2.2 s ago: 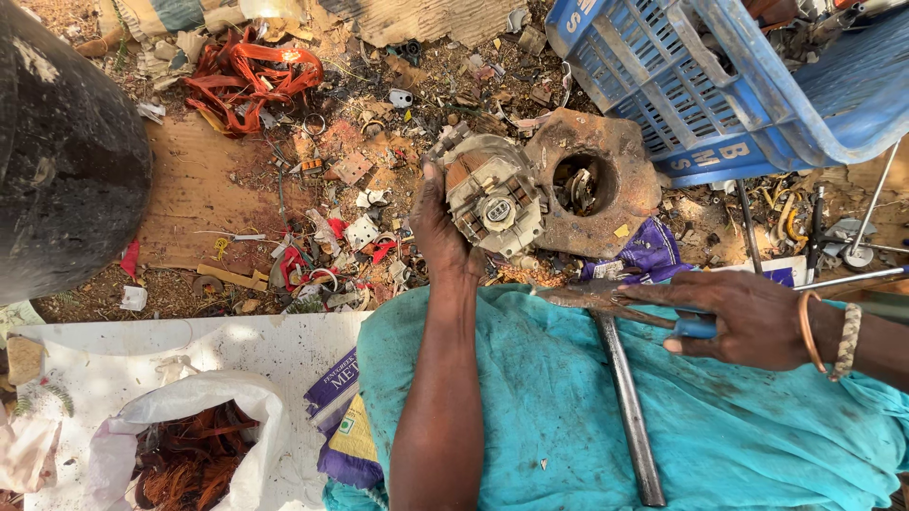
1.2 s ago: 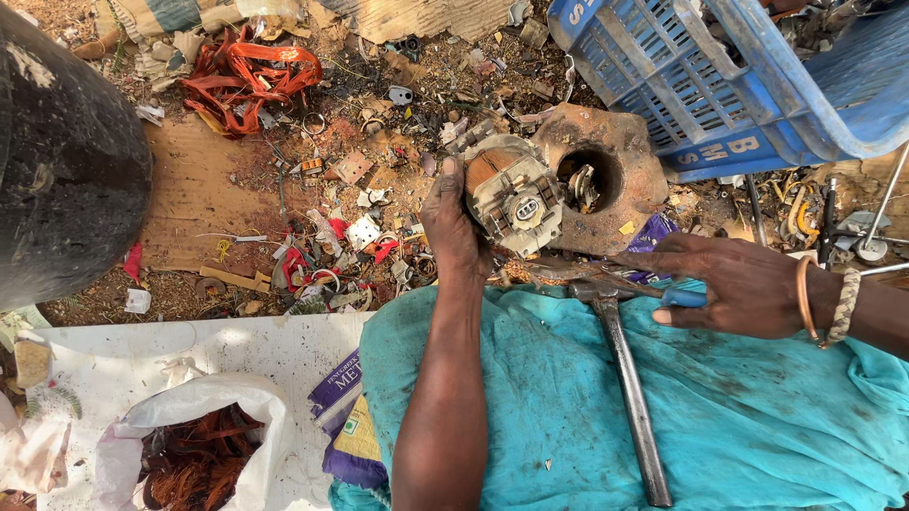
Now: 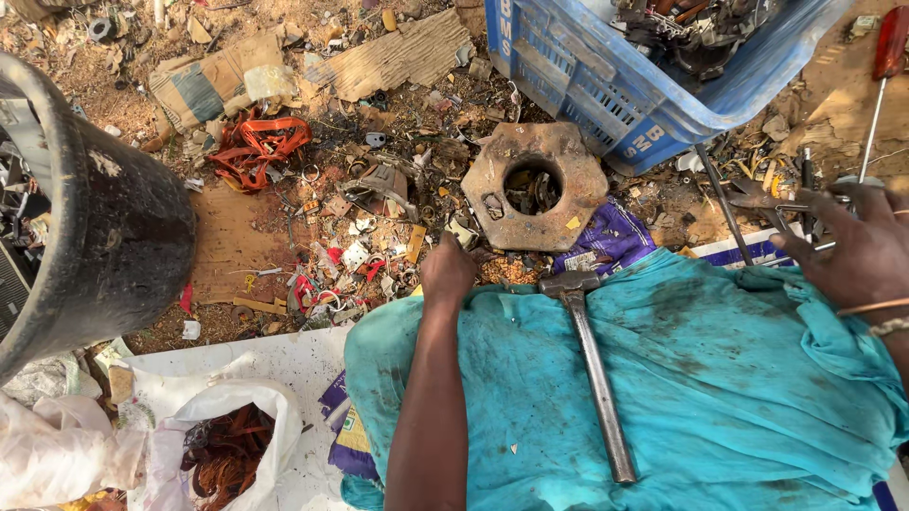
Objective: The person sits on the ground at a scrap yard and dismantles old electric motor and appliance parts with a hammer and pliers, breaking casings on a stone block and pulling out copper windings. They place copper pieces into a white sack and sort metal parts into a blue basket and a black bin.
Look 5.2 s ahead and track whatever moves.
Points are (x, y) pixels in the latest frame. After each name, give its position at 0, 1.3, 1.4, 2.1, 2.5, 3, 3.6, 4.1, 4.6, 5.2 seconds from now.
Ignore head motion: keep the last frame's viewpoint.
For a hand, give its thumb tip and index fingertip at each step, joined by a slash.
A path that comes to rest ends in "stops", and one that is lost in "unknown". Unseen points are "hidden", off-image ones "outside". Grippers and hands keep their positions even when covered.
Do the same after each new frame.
steel hammer: (594, 366) (596, 370) (593, 369) (583, 366) (583, 366) (584, 374) (606, 355) (551, 288) (531, 281) (538, 279)
small wire-wound bobbin: (459, 231) (487, 227) (481, 234) (469, 224) (473, 227) (479, 235) (489, 240) (487, 245) hidden hidden
left hand: (463, 247)/(457, 246) (497, 229)/(492, 213) (487, 240)/(484, 224) (470, 230)/(463, 213) (476, 235)/(469, 219) (483, 245)/(475, 233) (486, 249)/(480, 236) (486, 255)/(477, 241) (483, 256)/(478, 242) (485, 251)/(479, 234)
right hand: (769, 241)/(801, 197) (572, 369)/(589, 327) (565, 378)/(582, 317) (496, 212)/(499, 206) (562, 186)/(564, 188) (533, 319)/(547, 309) (594, 348)/(586, 343) (539, 344)/(561, 291) (538, 330)/(553, 278) (540, 320)/(558, 273)

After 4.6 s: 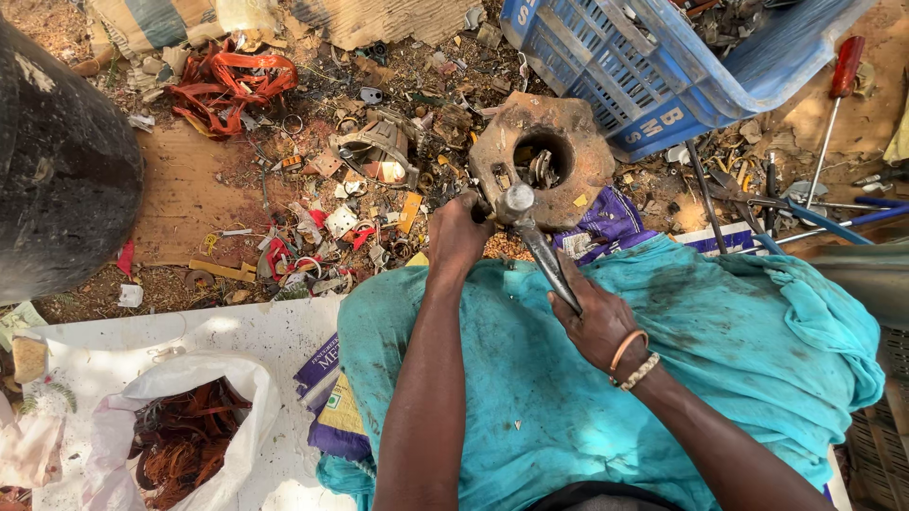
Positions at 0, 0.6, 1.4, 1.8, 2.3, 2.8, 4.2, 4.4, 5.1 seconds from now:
steel hammer: (543, 253) (553, 249) (599, 271) stops
small wire-wound bobbin: hidden hidden (518, 212) (546, 234) (548, 245) (519, 229) (467, 169) (402, 162) hidden
thin copper wire strand: hidden hidden hidden hidden hidden (584, 243) (558, 190) (623, 188) (610, 190)
left hand: (491, 225)/(486, 212) (495, 220)/(489, 202) (520, 225)/(510, 210) (547, 249)/(546, 226) (545, 255)/(545, 233) (516, 239)/(510, 220) (459, 162)/(467, 177) (396, 159)/(407, 174) (494, 181)/(492, 177)
right hand: (552, 299)/(569, 249) (557, 289)/(576, 243) (596, 279)/(598, 247) (567, 240)/(565, 226) (562, 253)/(566, 247) (661, 260)/(654, 259) (706, 193)/(677, 235) (816, 208)/(771, 253) (777, 235)/(742, 262)

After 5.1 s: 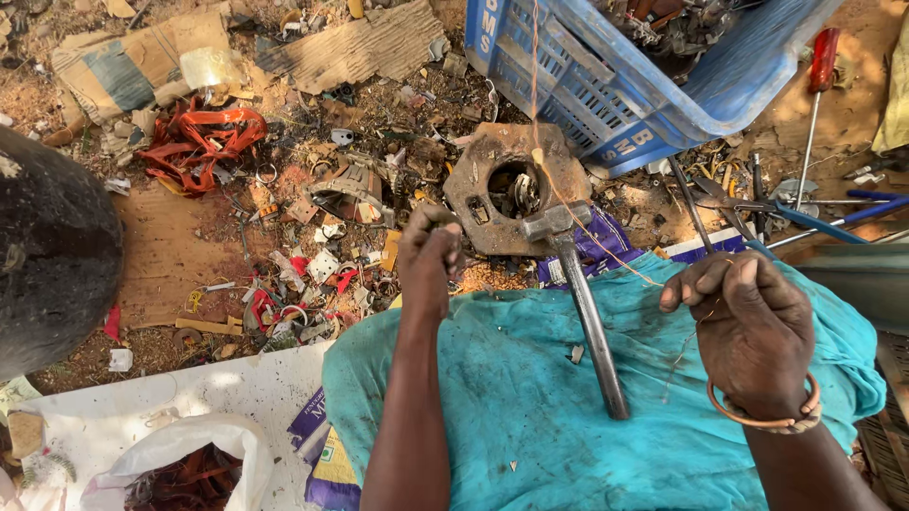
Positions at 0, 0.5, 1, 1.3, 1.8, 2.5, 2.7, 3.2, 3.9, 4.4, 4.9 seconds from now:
steel hammer: (582, 301) (582, 301) (582, 301) (582, 301) (582, 301) (582, 301) (582, 301) (582, 301) (582, 301) (584, 299) (585, 256)
small wire-wound bobbin: hidden hidden hidden hidden hidden hidden hidden (459, 347) (560, 244) (447, 231) (475, 235)
thin copper wire strand: (582, 227) (655, 360) (680, 347) (688, 354) (609, 325) outside hidden hidden hidden hidden hidden
left hand: (466, 223)/(465, 219) (638, 385)/(606, 393) (592, 344)/(604, 369) (607, 362)/(570, 322) (605, 359)/(595, 357) outside outside (475, 362)/(480, 323) (565, 259)/(555, 239) (444, 229)/(440, 218) (473, 240)/(470, 232)
right hand: (757, 268)/(722, 298) (689, 312)/(668, 298) (716, 314)/(695, 302) (718, 276)/(687, 300) (642, 312)/(627, 305) (551, 414)/(538, 401) (551, 401)/(539, 389) (524, 370)/(508, 345) (565, 273)/(558, 275) (572, 295)/(581, 274) (587, 303)/(595, 272)

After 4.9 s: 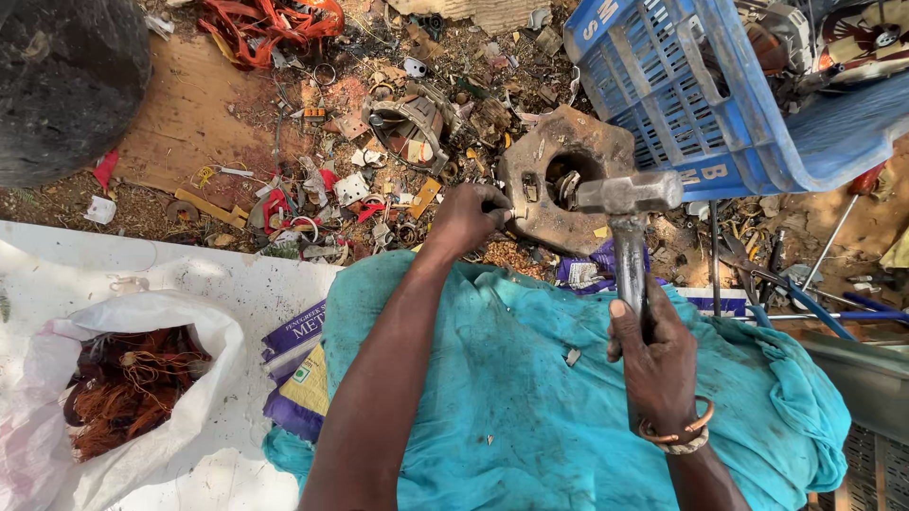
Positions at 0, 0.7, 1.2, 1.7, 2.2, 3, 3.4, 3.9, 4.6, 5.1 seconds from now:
steel hammer: (629, 263) (598, 260) (578, 265) (563, 264) (566, 263) (576, 259) (576, 260) (563, 259) (603, 316) (603, 316)
small wire-wound bobbin: (511, 213) (517, 215) (518, 214) (511, 213) (513, 211) (514, 215) (515, 212) (509, 217) (593, 289) (615, 292)
left hand: (508, 217)/(507, 209) (510, 219)/(509, 210) (510, 218)/(508, 211) (507, 212)/(504, 216) (506, 211)/(501, 211) (504, 223)/(504, 214) (501, 223)/(503, 217) (498, 222)/(501, 217) (590, 293)/(589, 283) (623, 309)/(619, 281)
right hand: (616, 308)/(627, 283) (581, 300)/(616, 257) (569, 305)/(597, 268) (563, 295)/(591, 260) (563, 297)/(589, 264) (568, 302)/(595, 269) (567, 302)/(595, 266) (561, 299)/(586, 267) (600, 286)/(611, 260) (617, 302)/(632, 280)

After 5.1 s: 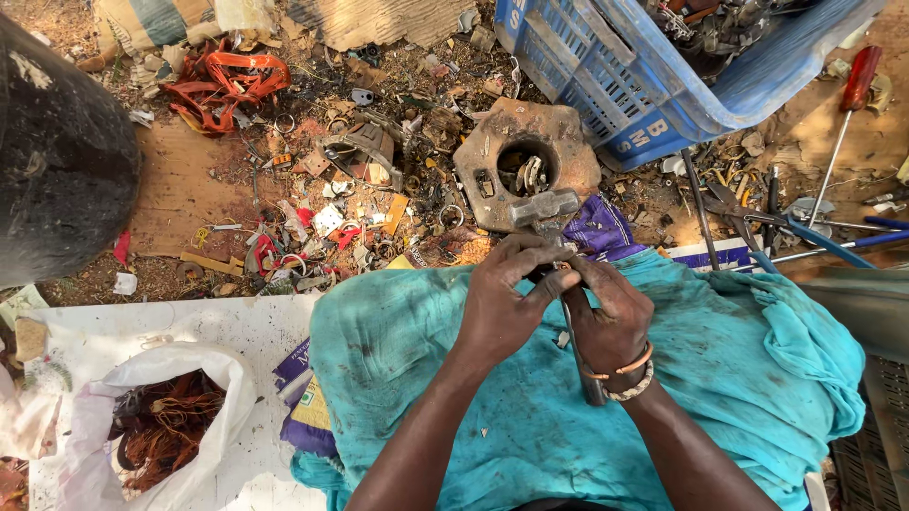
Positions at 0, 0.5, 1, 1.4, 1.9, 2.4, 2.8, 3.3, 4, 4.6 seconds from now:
small wire-wound bobbin: (560, 267) (581, 289) (686, 282) (637, 286) (606, 358) hidden hidden hidden hidden hidden
thin copper wire strand: hidden (505, 243) (100, 234) hidden hidden hidden (525, 389) (567, 463) (563, 461) (559, 459)
left hand: (566, 282)/(560, 256) (444, 210)/(447, 213) outside (436, 228)/(422, 230) (444, 282)/(422, 272) (454, 298)/(444, 305) (495, 318)/(483, 349) (590, 367)/(576, 382) (596, 399)/(560, 313) (543, 415)/(536, 345)
right hand: (566, 277)/(574, 252) (578, 302)/(587, 278) (680, 288)/(687, 269) (631, 297)/(625, 278) (610, 374)/(597, 353) (836, 259)/outside (548, 344)/(510, 318) (596, 312)/(532, 321) (576, 302)/(548, 287) (547, 301)/(506, 274)

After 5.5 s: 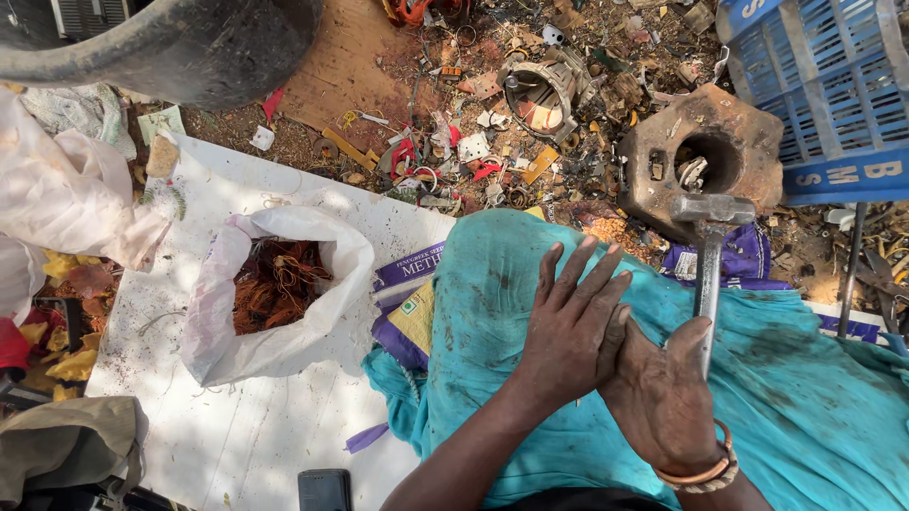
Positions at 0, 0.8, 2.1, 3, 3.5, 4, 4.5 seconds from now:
electric motor with beige housing: (544, 97) (544, 97) (709, 133) (707, 150) stops
steel hammer: (707, 284) (707, 284) (707, 284) (719, 327) outside outside (821, 296)
left hand: (631, 313)/(629, 284) (292, 246)/(284, 253) (688, 180)/(683, 133) (685, 188)/(683, 109) (671, 195)/(696, 105) (668, 197)/(693, 105) (675, 203)/(694, 102)
right hand: (697, 317)/(583, 299) (770, 347)/(686, 314) (729, 314)/(730, 295) (694, 332)/(676, 343) outside outside (779, 315)/(766, 306)

